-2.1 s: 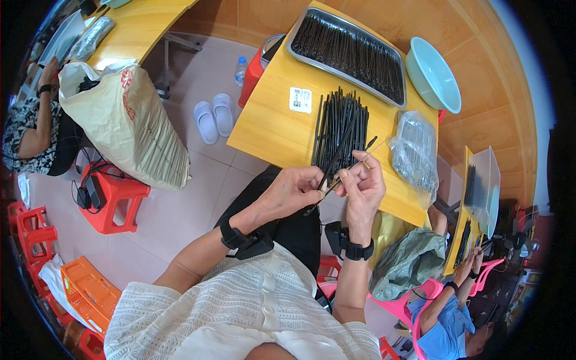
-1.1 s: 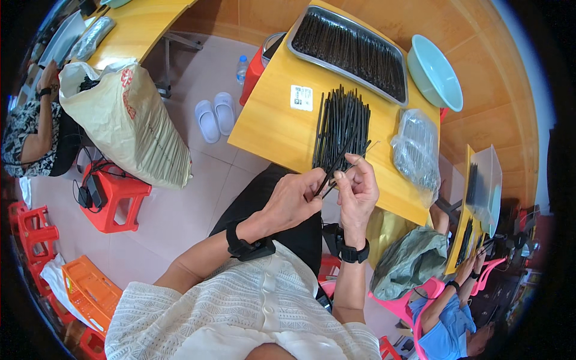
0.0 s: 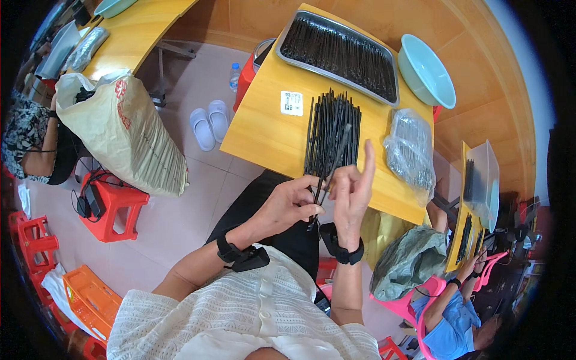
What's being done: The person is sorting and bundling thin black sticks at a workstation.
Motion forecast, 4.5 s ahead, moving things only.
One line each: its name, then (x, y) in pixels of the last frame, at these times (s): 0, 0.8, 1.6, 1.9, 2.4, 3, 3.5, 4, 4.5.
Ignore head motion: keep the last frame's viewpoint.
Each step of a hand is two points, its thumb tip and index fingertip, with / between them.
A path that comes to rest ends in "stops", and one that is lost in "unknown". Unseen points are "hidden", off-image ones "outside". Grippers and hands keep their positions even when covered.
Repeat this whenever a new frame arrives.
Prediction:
black hinged stick with thin wire: (328, 173) (301, 42) (300, 45) hidden hidden hidden hidden hidden hidden
left hand: (321, 209)/(327, 192) (312, 51)/(302, 49) (310, 50)/(302, 46) (304, 65)/(302, 60) (274, 125)/(273, 122) stops
right hand: (340, 173)/(370, 144) (377, 173)/(376, 170) (377, 174)/(376, 171) (378, 171)/(377, 169) (428, 182)/(427, 182) (417, 159)/(417, 161) (421, 160)/(423, 160) stops

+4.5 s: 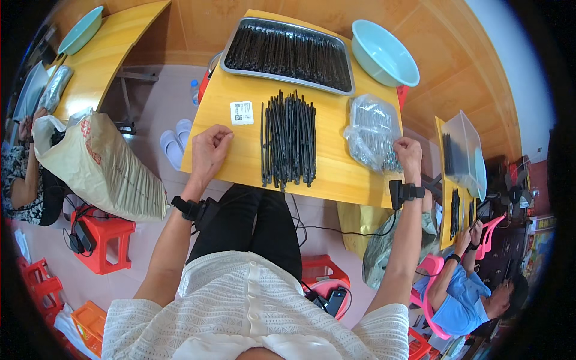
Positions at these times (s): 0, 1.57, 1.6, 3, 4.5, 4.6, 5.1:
black hinged stick: (262, 139) (262, 139) (262, 139) (249, 139) (261, 140) (261, 139) (286, 149)
thin metal wire: hidden (399, 201) (397, 202) hidden hidden (373, 165) (316, 158)
left hand: (229, 135)/(228, 135) (235, 140)/(233, 138) (237, 142)/(234, 140) (238, 172)/(234, 166) (269, 186)/(265, 177) (267, 186)/(263, 175) (284, 205)/(285, 179)
right hand: (396, 144)/(396, 145) (402, 226)/(399, 225) (401, 227)/(398, 225) (299, 188)/(295, 186) (324, 171)/(320, 167) (345, 175)/(343, 171) (311, 176)/(309, 171)

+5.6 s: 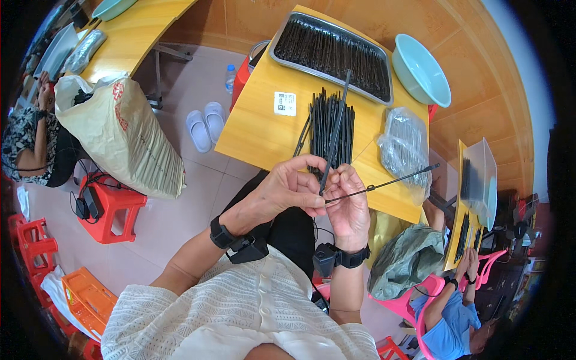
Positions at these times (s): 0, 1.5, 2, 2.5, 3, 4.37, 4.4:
black hinged stick: (334, 142) (342, 158) (334, 152) (336, 154) (331, 153) (325, 160) (325, 160)
thin metal wire: (355, 157) (365, 161) (358, 150) (352, 163) (350, 165) (344, 169) (343, 169)
left hand: (320, 202)/(326, 171) (321, 197)/(320, 191) (318, 195)/(315, 192) (315, 197)/(310, 194) stops
right hand: (347, 173)/(342, 169) (339, 182)/(341, 173) (351, 171)/(364, 161) (344, 167)/(349, 163) (341, 169)/(349, 162) (326, 179)/(332, 169) (326, 180)/(332, 170)

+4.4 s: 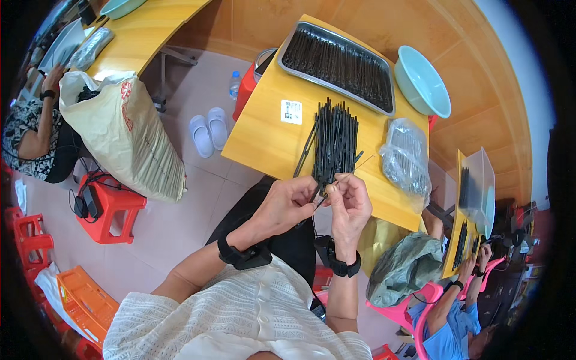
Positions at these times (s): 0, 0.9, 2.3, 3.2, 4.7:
black hinged stick: (329, 167) (302, 125) hidden hidden hidden
left hand: (317, 207)/(312, 203) (299, 158)/(298, 132) (295, 81)/(287, 82) (266, 107)/(261, 112) (268, 105)/(265, 110)
right hand: (331, 187)/(336, 177) (384, 179)/(385, 170) (376, 182)/(376, 180) (370, 182)/(372, 180) (412, 176)/(413, 175)

